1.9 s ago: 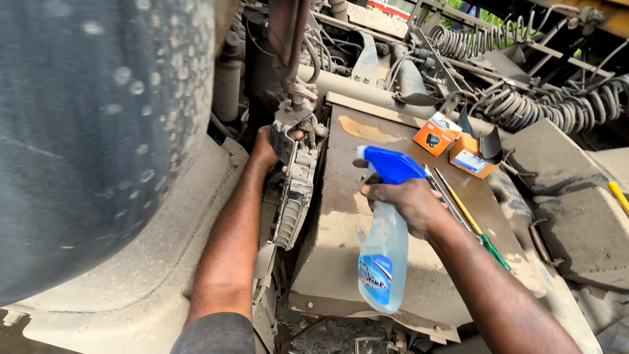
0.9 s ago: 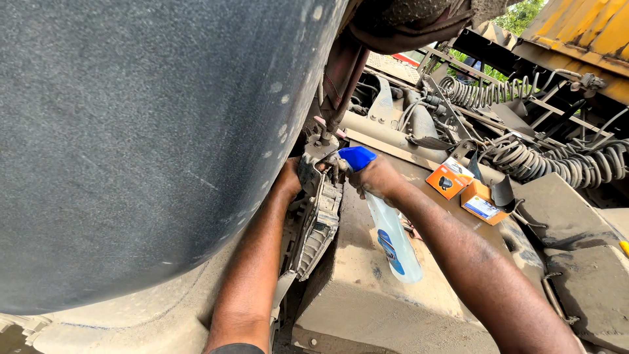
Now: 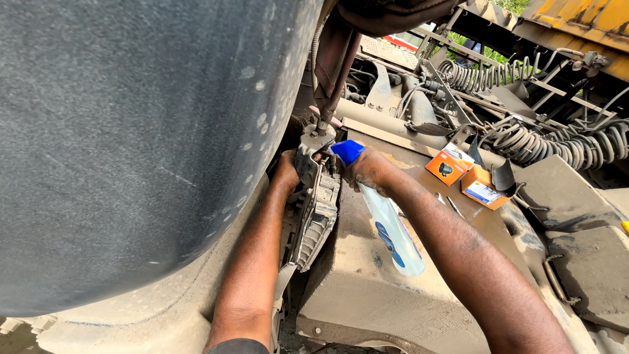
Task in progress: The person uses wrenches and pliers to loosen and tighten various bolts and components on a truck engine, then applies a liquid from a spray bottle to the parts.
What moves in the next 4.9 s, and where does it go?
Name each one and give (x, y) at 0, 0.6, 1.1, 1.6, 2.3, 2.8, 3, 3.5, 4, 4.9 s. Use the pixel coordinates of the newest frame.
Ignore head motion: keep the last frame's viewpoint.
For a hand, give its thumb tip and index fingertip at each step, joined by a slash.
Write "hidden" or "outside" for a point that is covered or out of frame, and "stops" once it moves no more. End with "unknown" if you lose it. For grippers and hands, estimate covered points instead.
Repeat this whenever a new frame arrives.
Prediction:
clear spray bottle with blue trigger head: (383, 213) (386, 216) (382, 213) (392, 202) (435, 163) (418, 152) (422, 154) (419, 166) (426, 171) (429, 184)
left hand: (320, 158)/(316, 152) (320, 155)/(317, 152) (320, 158)/(318, 152) (320, 156)/(316, 149) (306, 147)/(295, 139) (295, 143)/(283, 135) (293, 144)/(281, 135) (295, 144)/(282, 134) (320, 162)/(319, 152) (315, 170)/(304, 147)
right hand: (343, 175)/(341, 170) (345, 177)/(346, 174) (343, 174)/(343, 169) (350, 170)/(348, 163) (367, 163)/(360, 160) (363, 162)/(357, 159) (364, 160)/(351, 149) (359, 163)/(350, 153) (352, 163)/(347, 158) (346, 169)/(352, 167)

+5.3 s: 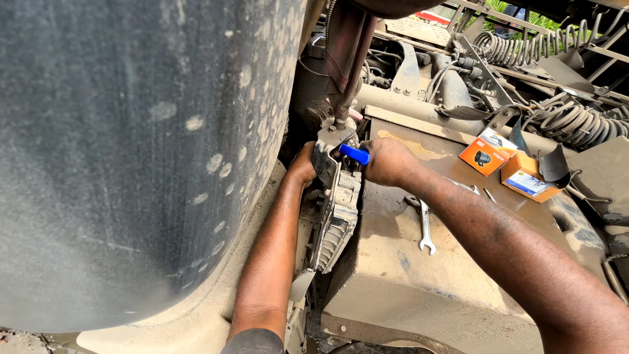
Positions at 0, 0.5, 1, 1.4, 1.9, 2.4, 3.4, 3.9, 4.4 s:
clear spray bottle with blue trigger head: (356, 154) (357, 155) (356, 153) (436, 191) (429, 186) (440, 182) (420, 160) (422, 161) (436, 195)
left hand: (327, 162)/(325, 145) (335, 159)/(338, 149) (335, 160)/(333, 148) (326, 163)/(327, 156) (322, 120)/(332, 133) (334, 124)/(333, 134) (338, 120)/(334, 129) (335, 121)/(329, 128) (331, 121)/(318, 118)
right hand: (370, 164)/(365, 161) (361, 167)/(360, 157) (363, 166)/(361, 155) (371, 171)/(363, 165) (372, 167)/(365, 161) (374, 168)/(371, 153) (364, 152)/(365, 143) (369, 155)/(366, 143) (390, 135)/(388, 134)

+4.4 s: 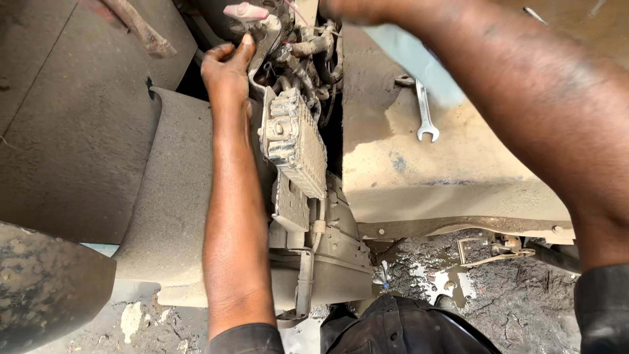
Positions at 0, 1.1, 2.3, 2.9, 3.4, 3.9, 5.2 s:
clear spray bottle with blue trigger head: (413, 59) (330, 125) (335, 117) (340, 111) (377, 82) (386, 68) (390, 66)
left hand: (246, 35)/(234, 40) (307, 8)/(282, 18) outside/(284, 8) outside (244, 32)/(264, 37) (242, 35)/(254, 41) (236, 37)/(261, 39)
right hand: (319, 12)/(318, 11) (304, 42)/(298, 45) (297, 38)/(301, 44) (286, 39)/(284, 37) (310, 72)/(316, 63) (317, 69)/(320, 56) (317, 68)/(327, 57)

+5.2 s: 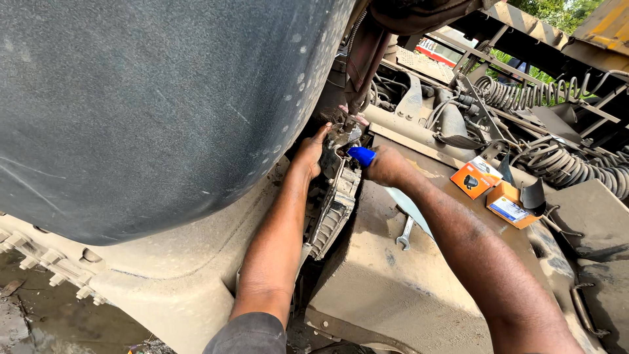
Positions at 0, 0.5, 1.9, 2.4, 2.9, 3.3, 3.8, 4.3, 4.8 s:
clear spray bottle with blue trigger head: (405, 204) (425, 206) (580, 256) (592, 259) stops
small open-end wrench: (407, 231) (407, 231) (414, 215) (279, 140) (306, 159) hidden hidden hidden hidden
left hand: (329, 123)/(333, 134) (336, 126)/(336, 134) (410, 233)/(405, 220) (281, 154)/(273, 156) (310, 158)/(308, 155) (316, 164)/(313, 158) (314, 167)/(309, 164) (308, 149)/(314, 145) (309, 148)/(318, 143)
right hand: (367, 174)/(374, 172) (384, 174)/(391, 166) (615, 247)/(628, 236) (409, 200)/(404, 191) (355, 175)/(361, 164) (351, 176)/(356, 164) (350, 176)/(354, 166) (352, 175)/(358, 166) (354, 175)/(360, 164)

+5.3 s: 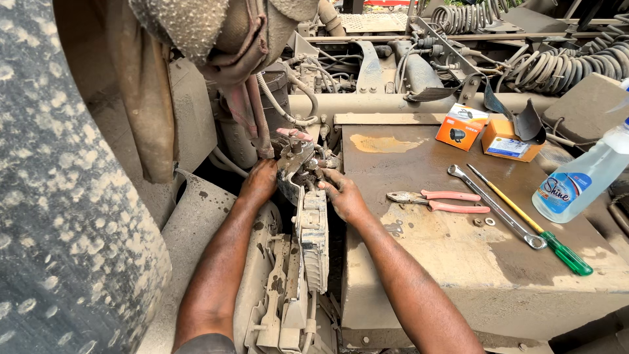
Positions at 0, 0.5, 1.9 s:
left hand: (266, 177)/(275, 163) (276, 163)/(271, 160) (231, 178)/(230, 174)

